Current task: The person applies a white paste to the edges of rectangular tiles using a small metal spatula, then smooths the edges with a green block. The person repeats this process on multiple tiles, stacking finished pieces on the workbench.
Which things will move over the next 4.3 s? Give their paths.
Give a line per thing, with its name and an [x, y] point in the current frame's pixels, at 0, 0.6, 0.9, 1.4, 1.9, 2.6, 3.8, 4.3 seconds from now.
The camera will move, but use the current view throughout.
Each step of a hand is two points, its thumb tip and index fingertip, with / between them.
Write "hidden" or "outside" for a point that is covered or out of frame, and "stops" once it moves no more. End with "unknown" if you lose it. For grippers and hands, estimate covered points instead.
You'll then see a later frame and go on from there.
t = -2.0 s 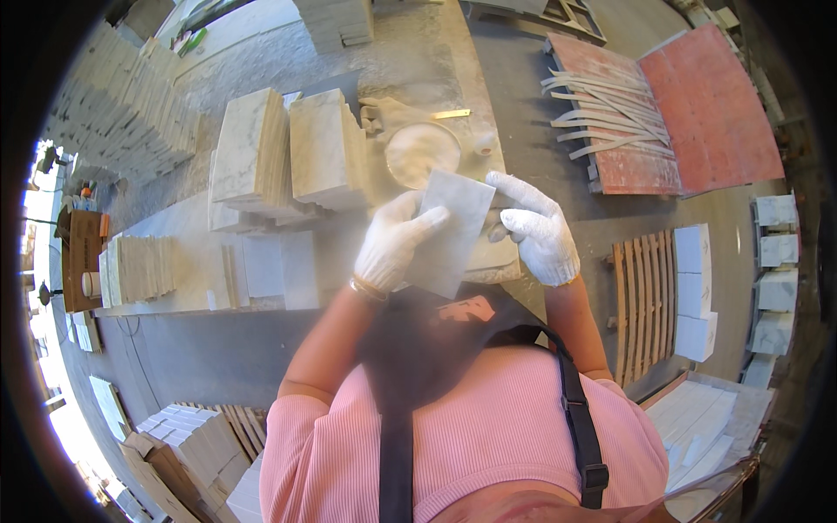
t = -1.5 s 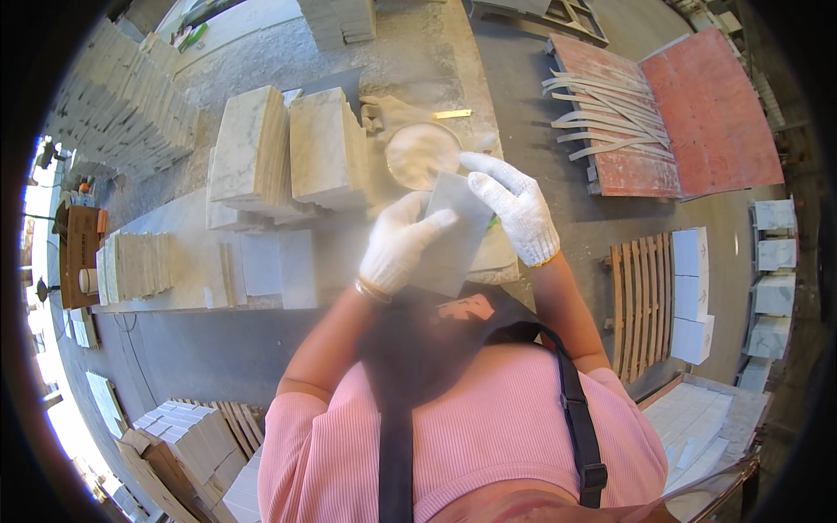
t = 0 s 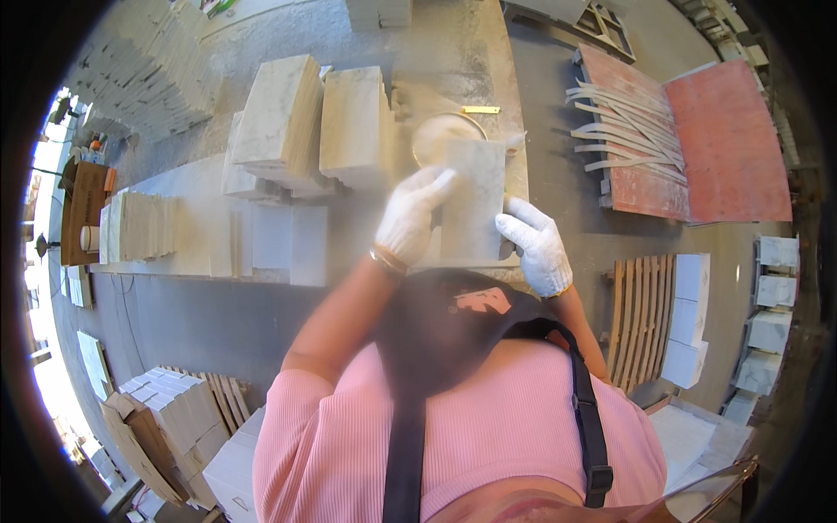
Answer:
grey-white marble tile: [472, 200] [481, 190] [482, 193] [491, 191] [504, 217] [482, 221] [475, 211] [464, 214]
left hand: [450, 173]/[464, 173] [447, 160]/[464, 158] [448, 158]/[471, 156] [464, 176]/[490, 166] [477, 185]/[465, 121] [479, 205]/[475, 202] [463, 196]/[465, 193] [449, 207]/[455, 203]
right hand: [502, 220]/[489, 202] [526, 226]/[509, 207] [514, 223]/[497, 205] [525, 222]/[507, 198] [544, 232]/[520, 208] [547, 232]/[552, 171] [538, 208]/[544, 172] [499, 201]/[504, 161]

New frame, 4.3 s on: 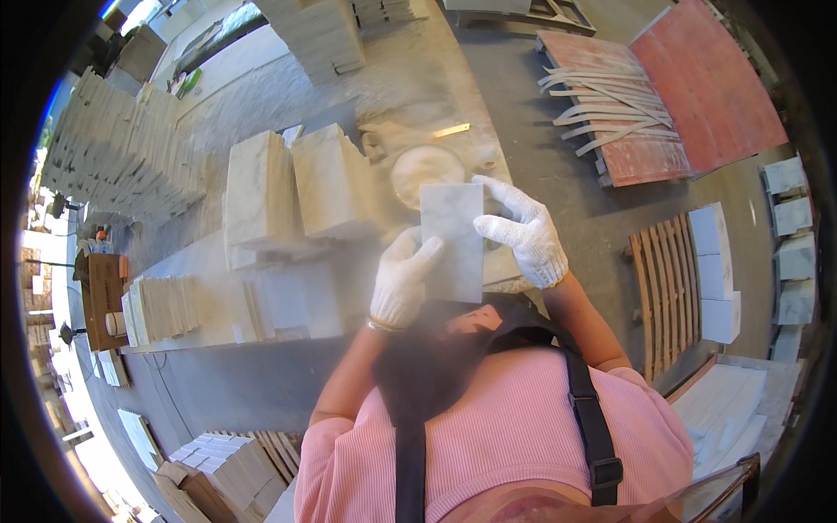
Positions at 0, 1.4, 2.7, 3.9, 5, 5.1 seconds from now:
grey-white marble tile: [451, 242] [433, 239] [436, 251] [502, 244] stops
green sanding block: hidden hidden [484, 217] [547, 250] [540, 251] [542, 256]
left hand: [435, 238]/[442, 232] [437, 244]/[432, 216] [434, 228]/[439, 216] [509, 250]/[506, 222] [505, 269]/[511, 232] [505, 270]/[511, 232]
right hand: [479, 222]/[476, 181] [459, 234]/[457, 179] [479, 231]/[488, 196] [559, 251]/[552, 229] [546, 247]/[542, 226] [546, 249]/[542, 228]

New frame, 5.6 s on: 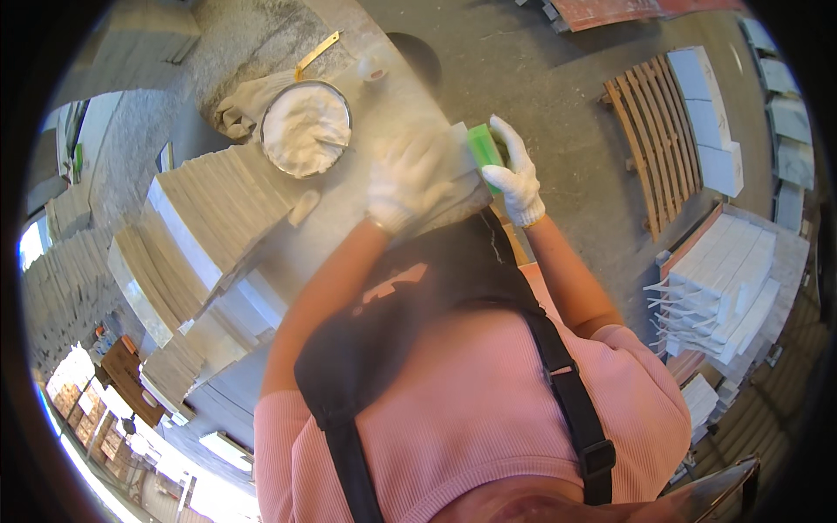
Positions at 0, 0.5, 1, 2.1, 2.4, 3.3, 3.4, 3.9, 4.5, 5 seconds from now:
green sanding block: [487, 157] [480, 140] [477, 136] [476, 128] [499, 130] [494, 138] [493, 154] [483, 152] [491, 159] [485, 148]
left hand: [448, 189]/[441, 142] [447, 188]/[440, 139] [446, 185]/[439, 139] [447, 184]/[437, 139] [456, 181]/[439, 133] [435, 181]/[437, 139] [441, 184]/[438, 131] [448, 189]/[446, 128] [454, 186]/[458, 125] [455, 186]/[457, 124]
right hand: [484, 164]/[494, 117] [481, 151]/[488, 108] [481, 150]/[484, 109] [480, 132]/[480, 100] [502, 135]/[499, 100] [505, 140]/[480, 112] [503, 154]/[479, 125] [490, 164]/[478, 126] [491, 165]/[487, 128] [492, 158]/[486, 122]

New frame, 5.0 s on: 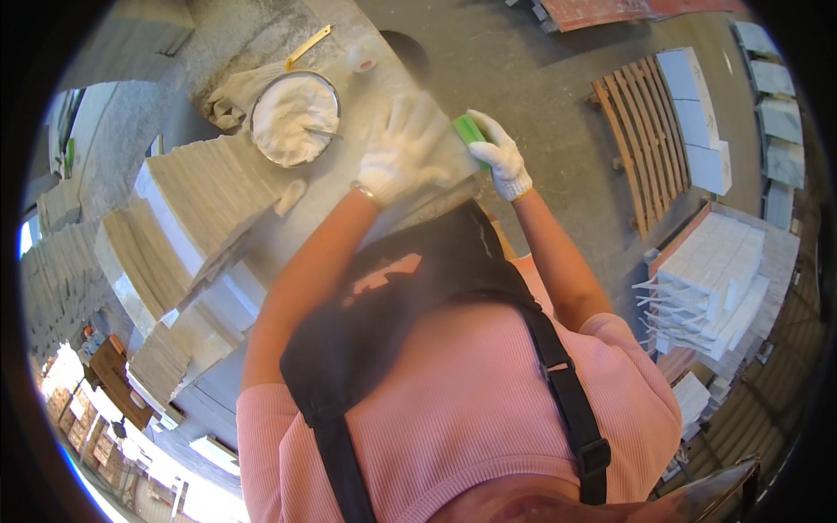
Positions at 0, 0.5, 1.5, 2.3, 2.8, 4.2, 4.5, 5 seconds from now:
grey-white marble tile: [435, 141] [434, 143] [422, 144] [374, 189] [370, 183] [372, 187] [335, 233] [285, 305]
green sanding block: [472, 140] [479, 150] [507, 144] [353, 184] stops
left hand: [442, 177]/[444, 116] [441, 176]/[442, 115] [426, 175]/[425, 129] [397, 210]/[355, 153] [393, 201]/[341, 154] [278, 257]/[262, 239] [258, 283]/[259, 247] [270, 308]/[274, 290]
right hand: [479, 149]/[473, 115] [481, 154]/[473, 120] [520, 144]/[508, 113] [389, 148]/[389, 101] [413, 160]/[412, 113] [409, 141]/[390, 139] [350, 187]/[336, 184] [322, 222]/[317, 212]

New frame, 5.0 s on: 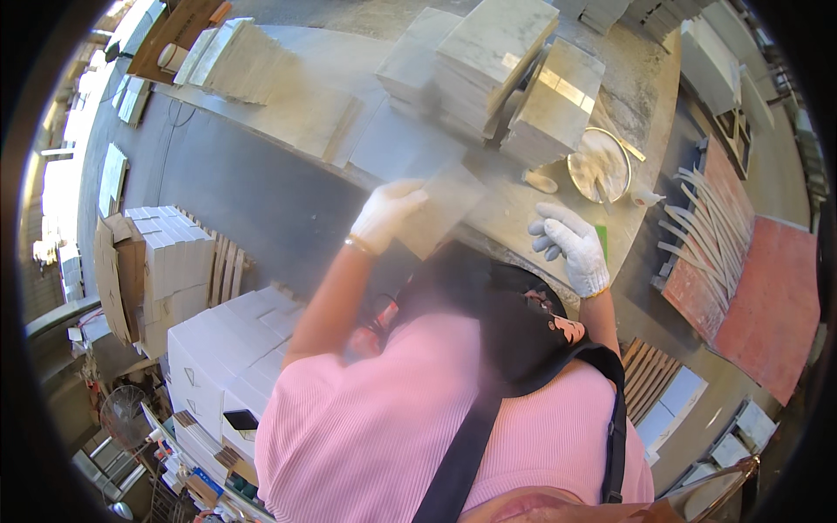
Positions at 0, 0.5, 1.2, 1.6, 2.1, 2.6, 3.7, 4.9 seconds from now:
grey-white marble tile: [439, 209] [429, 172] stops
grey-white marble tile: [562, 94] [562, 94] [562, 94] [562, 94] [562, 94] [562, 94] [586, 184] [601, 228]
left hand: [427, 193]/[431, 188] [407, 167]/[400, 154] [395, 201]/[374, 174] [452, 185]/[420, 139] [445, 186]/[425, 136] [505, 160]/[477, 119] [538, 175]/[559, 187] [564, 235]/[570, 221]
right hand: [549, 222]/[539, 210] [566, 223]/[555, 213] [574, 227]/[563, 216] [568, 227]/[557, 214] [583, 214]/[571, 197] [598, 80]/[591, 66] [622, 146]/[629, 120] [640, 208]/[628, 187]

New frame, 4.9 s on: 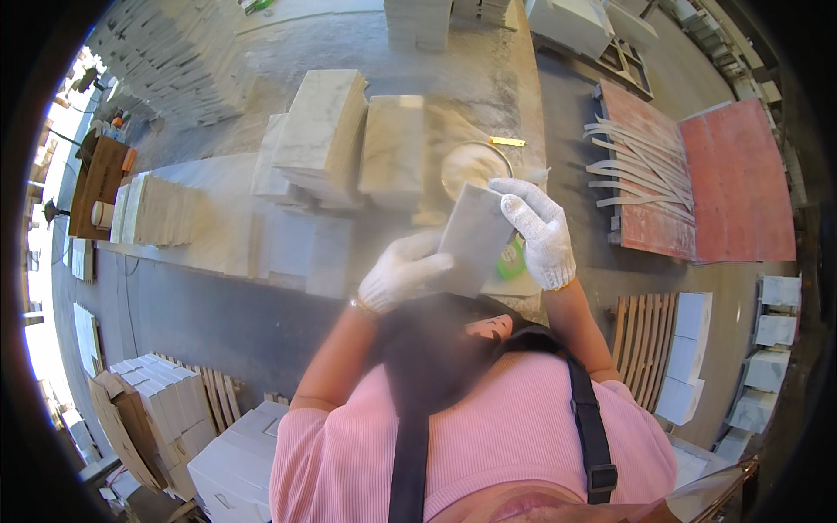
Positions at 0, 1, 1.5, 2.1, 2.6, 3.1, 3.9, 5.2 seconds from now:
green sanding block: [511, 259] [511, 259] [520, 249] [572, 271] [573, 269] [562, 273] [567, 277] [565, 270]
grey-white marble tile: [472, 239] [477, 246] [487, 256] [524, 269] stops
left hand: [451, 259]/[459, 242] [467, 237]/[473, 228] [482, 240]/[484, 236] [527, 268]/[521, 256] [521, 285]/[531, 253] stops
right hand: [509, 199]/[494, 184] [543, 241]/[543, 217] [496, 267]/[511, 240] [569, 281]/[568, 261] [563, 285]/[569, 261] [548, 285]/[567, 263] [557, 286]/[569, 266] [548, 284]/[565, 263]

